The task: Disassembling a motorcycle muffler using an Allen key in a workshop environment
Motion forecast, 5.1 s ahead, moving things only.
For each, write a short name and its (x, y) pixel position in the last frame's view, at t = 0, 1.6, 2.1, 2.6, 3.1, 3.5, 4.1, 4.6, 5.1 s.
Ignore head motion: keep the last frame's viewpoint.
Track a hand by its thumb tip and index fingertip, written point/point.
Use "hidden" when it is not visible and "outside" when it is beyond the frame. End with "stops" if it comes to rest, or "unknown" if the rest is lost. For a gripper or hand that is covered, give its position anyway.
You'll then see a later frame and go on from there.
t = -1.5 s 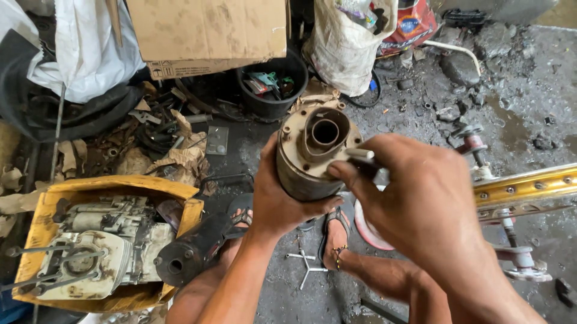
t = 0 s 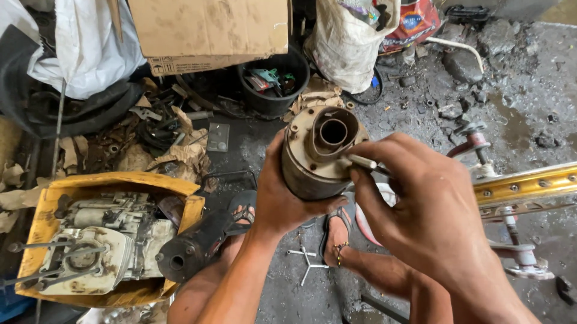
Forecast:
grey rusty muffler with pipe: (313, 180) (303, 186) (321, 192) (359, 183) (415, 191) (420, 206) (409, 216) stops
round muffler end cap: (326, 140) (316, 149) (318, 152) (342, 143) (397, 163) (398, 182) (385, 198) (378, 204) (380, 205)
silver Allen key: (365, 164) (356, 171) (385, 219) (400, 181) (446, 196) (444, 213) (430, 237) (427, 246) (428, 248)
small rusty bolt: (294, 130) (281, 137) (278, 140) (308, 131) (339, 154) (369, 176) (360, 202) (349, 202) (357, 209)
small rusty bolt: (350, 106) (342, 115) (341, 115) (360, 104) (412, 126) (408, 143) (391, 159) (383, 165) (384, 166)
left hand: (342, 202)/(291, 129) (276, 143)/(330, 140) (344, 207)/(290, 148) (359, 197)/(333, 151) (390, 158)/(382, 139) (377, 180)/(364, 167) (364, 212)/(361, 195) (357, 227)/(352, 188) (360, 221)/(356, 203)
right hand: (349, 176)/(353, 149) (358, 176)/(352, 155) (361, 239)/(362, 215) (361, 220)/(414, 132) (385, 215)/(423, 132) (386, 231)/(425, 148) (375, 247)/(410, 162) (372, 255)/(405, 167) (371, 254)/(406, 168)

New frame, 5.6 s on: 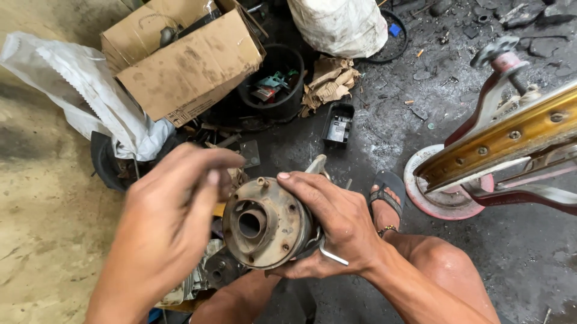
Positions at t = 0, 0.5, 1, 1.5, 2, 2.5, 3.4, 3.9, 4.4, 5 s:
grey rusty muffler with pipe: (300, 229) (301, 231) (309, 226) (308, 226) (310, 228) (310, 227) (335, 187) (327, 203) (292, 203) (253, 176)
round muffler end cap: (261, 223) (271, 230) (278, 227) (278, 227) (279, 231) (281, 227) (294, 175) (287, 193) (210, 194) (156, 244)
silver Allen key: (330, 255) (327, 255) (333, 252) (331, 253) (332, 254) (333, 253) (361, 209) (350, 227) (341, 232) (300, 208)
left hand: (219, 178)/(238, 167) (276, 170)/(236, 186) (284, 170)/(244, 174) (284, 184)/(254, 166) (282, 176)/(247, 185) (275, 172)/(244, 191) (253, 243)/(257, 241) (296, 207)/(238, 150) (226, 193)/(193, 150) (125, 255)/(144, 228)
right hand: (271, 270)/(284, 177) (271, 267)/(284, 178) (274, 261)/(290, 171) (275, 265)/(289, 173) (275, 265)/(290, 173) (277, 262)/(291, 171) (302, 219)/(320, 131) (298, 242)/(311, 149) (285, 247)/(301, 155) (248, 229)/(270, 134)

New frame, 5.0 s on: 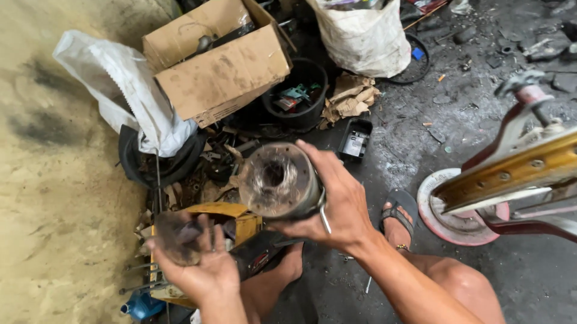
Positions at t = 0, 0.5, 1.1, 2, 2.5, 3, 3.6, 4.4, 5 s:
grey rusty muffler with pipe: (281, 182) (236, 153) (207, 192) (225, 223) (239, 218) (243, 220) (248, 222) (233, 205) (243, 202)
round muffler end cap: (180, 238) (152, 273) (155, 281) (151, 283) (151, 281) (158, 272) (162, 267) stops
silver Allen key: (323, 216) (263, 209) (218, 203) hidden hidden (279, 209) hidden hidden hidden
left hand: (154, 244)/(169, 221) (146, 266)/(150, 267) (140, 284)/(149, 278) (131, 300)/(146, 283) (130, 294)/(144, 276) (134, 281)/(150, 266) (142, 274)/(155, 261) (141, 273)/(154, 260) (136, 270)/(152, 259)
right hand: (272, 231)/(300, 144) (190, 169)/(195, 118) (185, 222)/(173, 180) (205, 255)/(189, 214) (220, 249)/(208, 210) (229, 253)/(216, 214) (236, 246)/(215, 213) (220, 234)/(206, 194) (253, 204)/(268, 194)

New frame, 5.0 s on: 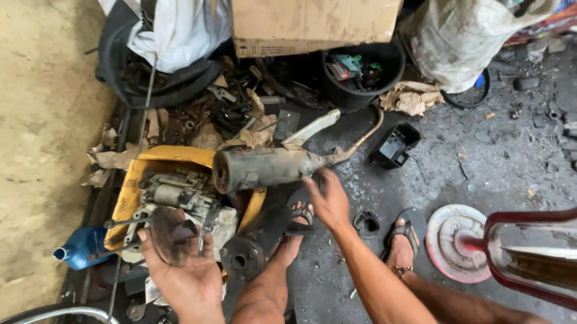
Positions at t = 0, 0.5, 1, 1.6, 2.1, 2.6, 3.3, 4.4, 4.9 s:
round muffler end cap: (173, 234) (172, 239) (175, 237) (205, 224) (301, 280) outside (257, 310) (105, 259) hidden
black muffler: (257, 243) (257, 243) (251, 254) (325, 194) outside (308, 319) (319, 302) (316, 301) (334, 297)
left hand: (142, 235)/(160, 221) (149, 237)/(167, 220) (155, 236)/(172, 218) (205, 230)/(202, 213) (282, 300)/(302, 261) outside/(268, 299) (237, 317)/(258, 293) (127, 269)/(71, 248) outside/(335, 271)
right hand: (302, 183)/(312, 175) (323, 243)/(336, 221) (275, 259)/(243, 229) (328, 229)/(341, 170) outside/(403, 286) outside/(296, 294) outside/(311, 277) outside/(307, 281) (357, 321)/(350, 249)

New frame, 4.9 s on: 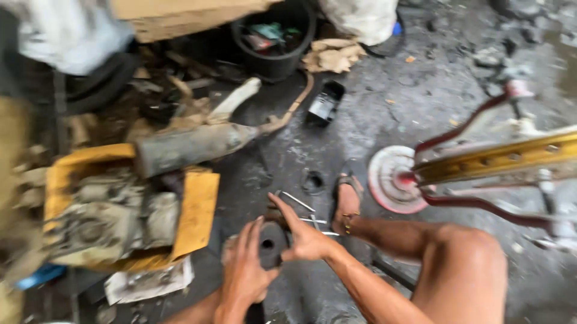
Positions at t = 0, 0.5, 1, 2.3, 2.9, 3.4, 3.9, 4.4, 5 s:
black muffler: (268, 245) (267, 249) (267, 259) (268, 266) (276, 284) (292, 277) (309, 270) (289, 283) (292, 280)
Y-shaped socket wrench: (317, 229) (317, 229) (315, 231) (338, 299) (340, 314) (333, 310) (327, 306) (320, 302) (314, 312)
left hand: (278, 268)/(260, 221) (281, 264)/(251, 243) (249, 282)/(247, 270) (292, 281)/(248, 257) (293, 303)/(265, 266) unknown
right hand: (286, 258)/(271, 198) (321, 229)/(322, 231) (324, 233)/(323, 232) (332, 291)/(332, 301) (332, 302)/(325, 289) unknown

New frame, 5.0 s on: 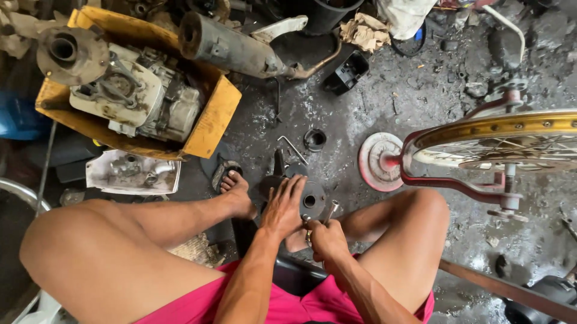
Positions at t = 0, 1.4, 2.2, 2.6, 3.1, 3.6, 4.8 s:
black muffler: (302, 198) (303, 197) (306, 189) (300, 190) (291, 191) (288, 187) (286, 189)
Y-shaped socket wrench: (325, 221) (353, 204) (329, 220) (346, 191) (337, 200) (339, 195) (311, 184)
left hand: (302, 209)/(306, 177) (311, 226)/(313, 182) (318, 218)/(321, 177) (309, 222)/(316, 179) (314, 228)/(320, 181) (319, 220)/(319, 180) (279, 179)/(280, 169)
right hand: (312, 221)/(306, 230) (337, 201)/(330, 211) (337, 230)/(336, 224) (336, 188)/(327, 206) (323, 189)/(327, 197) (323, 186)/(320, 190) (297, 185)/(307, 184)

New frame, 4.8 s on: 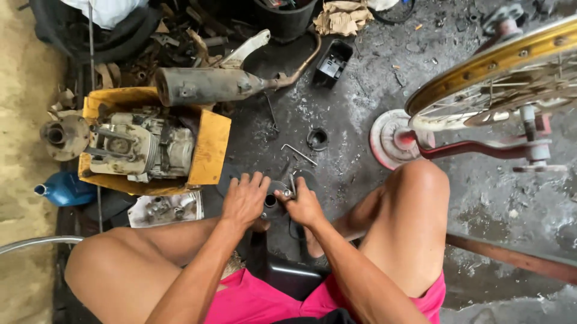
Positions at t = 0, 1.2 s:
left hand: (264, 191)/(263, 181) (265, 196)/(252, 191)

